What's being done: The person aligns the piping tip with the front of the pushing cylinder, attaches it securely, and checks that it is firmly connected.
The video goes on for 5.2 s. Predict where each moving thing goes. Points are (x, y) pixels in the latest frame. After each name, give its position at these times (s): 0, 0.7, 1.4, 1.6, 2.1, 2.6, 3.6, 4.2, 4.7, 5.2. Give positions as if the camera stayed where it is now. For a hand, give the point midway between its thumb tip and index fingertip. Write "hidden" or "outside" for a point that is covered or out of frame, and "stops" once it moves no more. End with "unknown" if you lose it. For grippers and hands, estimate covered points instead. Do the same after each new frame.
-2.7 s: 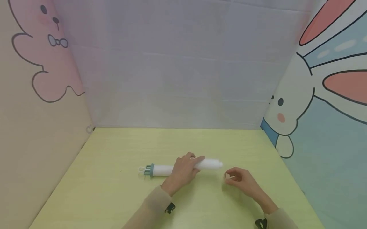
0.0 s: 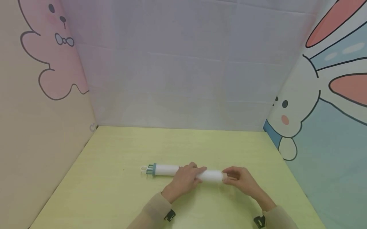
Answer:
white piping cylinder with pink plunger: (206, 176) (207, 173) (207, 173) (207, 172) (207, 172) (207, 172) (206, 172) (205, 171) (202, 169) (202, 171)
pale pink piping tip: (227, 177) (228, 176) (228, 175) (227, 174) (228, 174) (229, 174) (227, 174) (226, 173) (222, 171) (223, 174)

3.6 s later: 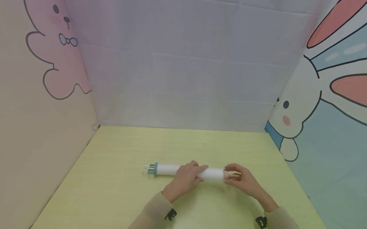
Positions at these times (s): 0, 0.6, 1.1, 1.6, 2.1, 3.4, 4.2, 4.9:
white piping cylinder with pink plunger: (208, 174) (206, 173) (203, 171) (203, 172) (204, 174) (203, 174) (211, 175) (219, 176)
pale pink piping tip: (228, 175) (227, 175) (223, 173) (224, 175) (224, 176) (223, 177) (231, 176) (238, 178)
left hand: (205, 174) (204, 173) (200, 171) (201, 173) (201, 174) (200, 174) (208, 175) (215, 176)
right hand: (224, 174) (223, 175) (220, 174) (219, 175) (219, 174) (218, 177) (225, 176) (232, 176)

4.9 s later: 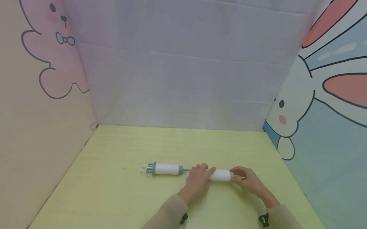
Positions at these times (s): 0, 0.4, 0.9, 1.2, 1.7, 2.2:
right hand: (229, 175) (231, 176) (234, 177) stops

